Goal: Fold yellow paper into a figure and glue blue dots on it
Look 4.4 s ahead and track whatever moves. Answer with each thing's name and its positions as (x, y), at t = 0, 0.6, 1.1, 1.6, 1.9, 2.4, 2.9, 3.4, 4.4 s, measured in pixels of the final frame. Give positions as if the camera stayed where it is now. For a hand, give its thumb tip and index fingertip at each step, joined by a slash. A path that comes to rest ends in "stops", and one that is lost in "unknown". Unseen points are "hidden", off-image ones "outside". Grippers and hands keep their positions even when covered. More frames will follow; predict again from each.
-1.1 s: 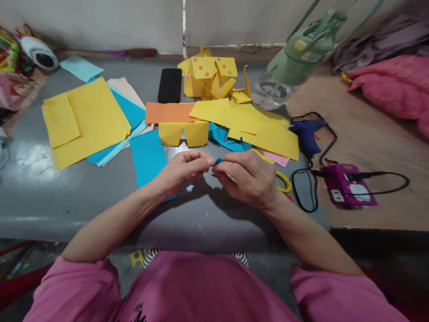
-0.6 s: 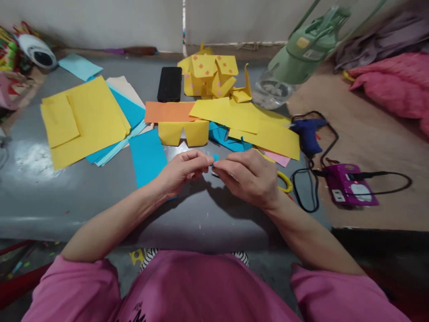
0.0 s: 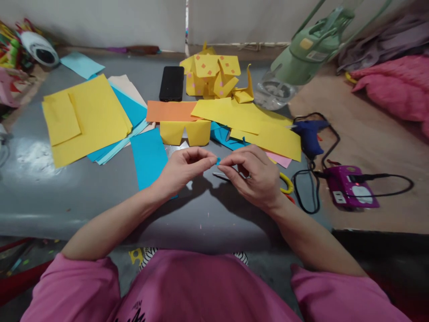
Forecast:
left hand: (220, 158)/(214, 162) (220, 163)/(219, 161) (219, 161)/(217, 162) (214, 163)/(218, 163) (221, 164)/(218, 164) (221, 164)/(218, 168) (222, 158)/(212, 163) (217, 158)/(210, 164) (220, 161)/(213, 167)
right hand: (219, 164)/(223, 166) (221, 162)/(223, 162) (220, 162)/(223, 162) (219, 162)/(223, 166) (219, 161)/(225, 165) (222, 162)/(226, 165) (229, 152)/(220, 159) (214, 167)/(215, 158) (217, 162)/(221, 166)

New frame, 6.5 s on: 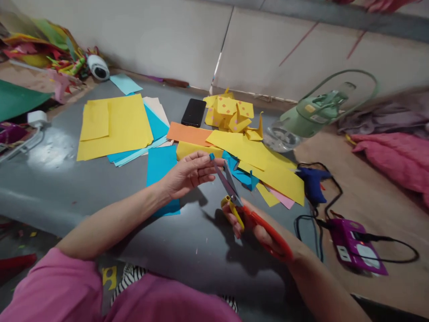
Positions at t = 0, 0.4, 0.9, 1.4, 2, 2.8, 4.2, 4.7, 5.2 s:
scissors with red and yellow handles: (244, 209) (239, 203) (240, 203) (240, 203) (239, 203) (240, 203) (239, 202) (241, 199) (240, 203)

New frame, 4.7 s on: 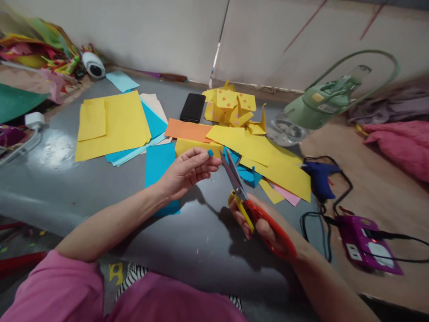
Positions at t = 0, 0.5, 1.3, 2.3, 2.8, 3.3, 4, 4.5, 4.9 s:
small blue paper piece: (210, 153) (210, 153) (213, 158) (211, 156) (212, 158) (209, 156) (211, 157) (212, 158) (213, 162)
scissors with red and yellow handles: (242, 197) (241, 201) (252, 200) (241, 206) stops
left hand: (211, 150)/(205, 157) (211, 152)/(205, 158) (214, 156)/(208, 161) (212, 154)/(206, 159) (212, 156)/(206, 159) (210, 154)/(205, 159) (211, 156)/(206, 160) (211, 157)/(207, 161) (214, 161)/(208, 163)
right hand: (262, 221)/(236, 214) (259, 228)/(232, 218) (273, 226)/(234, 212) (258, 232)/(229, 219) (262, 234)/(229, 221) (263, 232)/(230, 220) (263, 235)/(229, 221) stops

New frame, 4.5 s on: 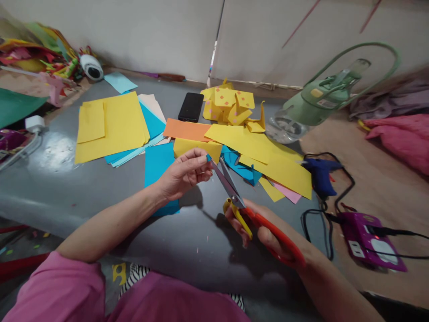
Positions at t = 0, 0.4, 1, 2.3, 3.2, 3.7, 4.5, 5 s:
small blue paper piece: (209, 157) (210, 161) (207, 157) (208, 160) (219, 171) (227, 183) (229, 188) (228, 191)
scissors with red and yellow handles: (241, 205) (241, 206) (240, 207) (241, 207) (240, 195) (270, 177) (262, 166) (259, 172)
left hand: (208, 156)/(205, 160) (211, 159)/(206, 162) (208, 155)/(203, 160) (209, 158)/(204, 161) (217, 168)/(212, 170) (228, 183)/(220, 183) (233, 188)/(224, 187) (233, 194)/(225, 190)
right hand: (262, 233)/(228, 220) (258, 233)/(228, 221) (253, 234)/(229, 222) (247, 233)/(229, 223) (220, 214)/(236, 189) (229, 194)/(245, 182) (226, 189)/(231, 179) (225, 197)/(233, 178)

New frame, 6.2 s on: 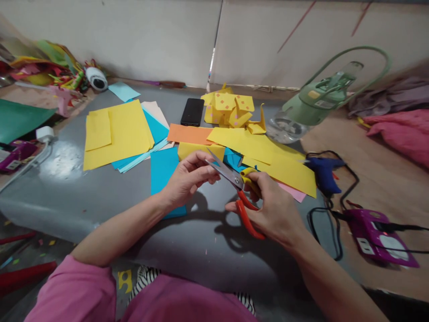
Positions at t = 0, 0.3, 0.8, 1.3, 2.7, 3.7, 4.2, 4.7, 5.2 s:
small blue paper piece: (216, 165) (216, 164) (215, 164) (215, 164) (233, 190) (251, 201) (246, 206) (251, 205) (220, 159)
scissors with red and yellow handles: (240, 185) (241, 184) (241, 184) (242, 184) (261, 183) (296, 197) (258, 201) (293, 198) (247, 184)
left hand: (219, 167)/(210, 164) (219, 166)/(209, 163) (218, 166)/(210, 163) (219, 165)/(210, 164) (233, 194)/(227, 190) (254, 206)/(242, 201) (239, 207)/(243, 212) (252, 205)/(245, 209) (225, 161)/(216, 162)
right hand: (225, 197)/(240, 181) (226, 194)/(241, 180) (225, 195)/(243, 184) (227, 194)/(244, 184) (237, 195)/(250, 183) (243, 203)/(266, 192) (241, 211)/(259, 200) (248, 206)/(268, 195) (230, 202)/(245, 182)

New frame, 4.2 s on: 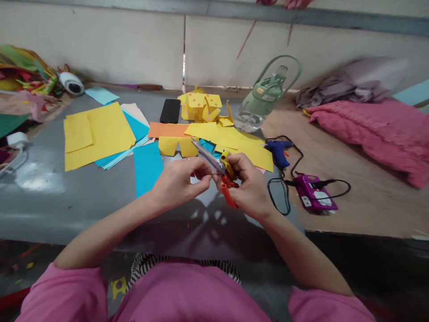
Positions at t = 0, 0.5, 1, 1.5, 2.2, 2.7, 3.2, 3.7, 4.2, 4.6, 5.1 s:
small blue paper piece: (213, 175) (214, 171) (189, 139) (188, 143) (189, 145) (191, 148) (191, 148) (191, 148) (191, 146) (193, 150) (193, 149)
scissors with red and yellow handles: (221, 170) (238, 159) (216, 162) (212, 163) (213, 162) (214, 164) (215, 164) (215, 165) (222, 161) (217, 166) (217, 165)
left hand: (208, 177)/(211, 179) (215, 171)/(211, 176) (192, 140)/(187, 144) (189, 141)/(186, 147) (190, 144)/(187, 148) (192, 146)/(187, 151) (191, 147)/(188, 150) (192, 145)/(187, 151) (191, 143)/(188, 149) (194, 149)/(189, 150) (194, 153)/(192, 150)
right hand: (210, 180)/(222, 169) (209, 170)/(226, 163) (203, 177)/(216, 162) (200, 173)/(214, 163) (204, 170)/(216, 162) (204, 172)/(216, 164) (204, 174)/(216, 164) stops

